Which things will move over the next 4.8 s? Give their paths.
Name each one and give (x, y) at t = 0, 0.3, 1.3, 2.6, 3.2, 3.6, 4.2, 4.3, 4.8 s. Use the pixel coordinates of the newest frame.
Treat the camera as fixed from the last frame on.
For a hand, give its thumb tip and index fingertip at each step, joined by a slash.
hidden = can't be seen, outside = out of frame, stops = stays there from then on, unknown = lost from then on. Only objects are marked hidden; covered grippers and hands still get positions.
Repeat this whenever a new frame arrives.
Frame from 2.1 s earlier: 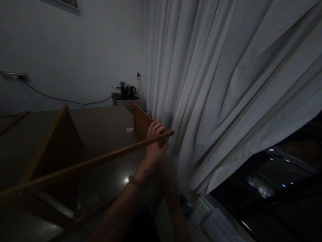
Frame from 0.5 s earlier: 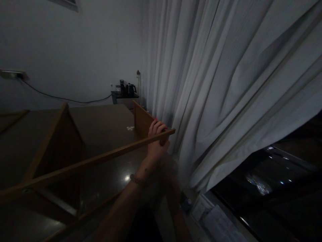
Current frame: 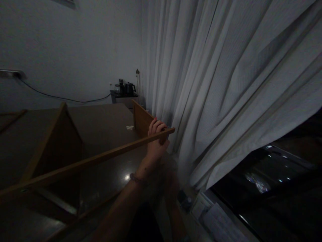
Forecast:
right hand: (169, 172)/(166, 179) (167, 174)/(169, 173) (165, 173)/(160, 179) (165, 174)/(162, 176) (167, 173)/(167, 172) (168, 175)/(168, 174) (168, 172)/(160, 180) (167, 172)/(161, 179) (162, 177)/(163, 175)

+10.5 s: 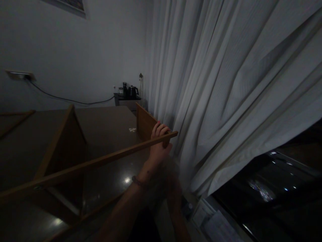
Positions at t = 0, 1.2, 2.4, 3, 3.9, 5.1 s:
right hand: (169, 178)/(168, 174) (166, 178)/(164, 178) (168, 177)/(168, 179) (169, 177)/(164, 183) (168, 178)/(166, 176) (165, 180)/(164, 175)

